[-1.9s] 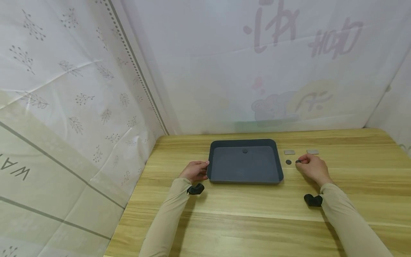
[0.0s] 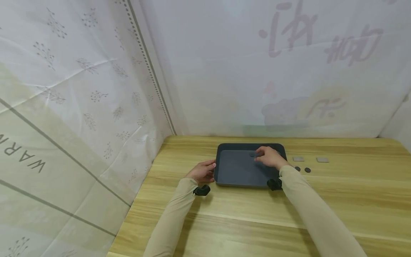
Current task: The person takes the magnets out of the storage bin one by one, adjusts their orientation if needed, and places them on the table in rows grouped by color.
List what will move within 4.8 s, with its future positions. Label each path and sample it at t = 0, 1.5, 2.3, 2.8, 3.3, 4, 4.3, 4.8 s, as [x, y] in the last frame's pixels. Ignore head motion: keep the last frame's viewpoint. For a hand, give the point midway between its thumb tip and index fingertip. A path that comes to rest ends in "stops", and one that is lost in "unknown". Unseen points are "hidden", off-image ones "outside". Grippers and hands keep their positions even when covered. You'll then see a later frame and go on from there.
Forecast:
round dark gray magnet: [252, 155] [252, 156] [252, 158] hidden hidden [256, 154] [256, 153] [261, 152]

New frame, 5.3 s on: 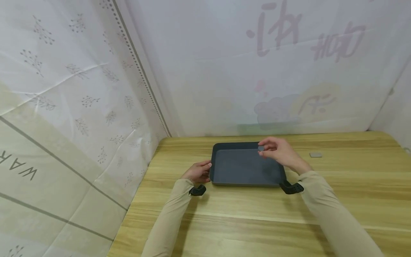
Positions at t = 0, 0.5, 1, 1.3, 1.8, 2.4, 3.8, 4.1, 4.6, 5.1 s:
round dark gray magnet: [261, 148] [268, 149] [282, 149] [293, 147] [305, 149] [315, 152] [324, 162] [323, 165] stops
right hand: [255, 150] [262, 150] [276, 149] [286, 149] [299, 150] [308, 152] [318, 162] [317, 164] stops

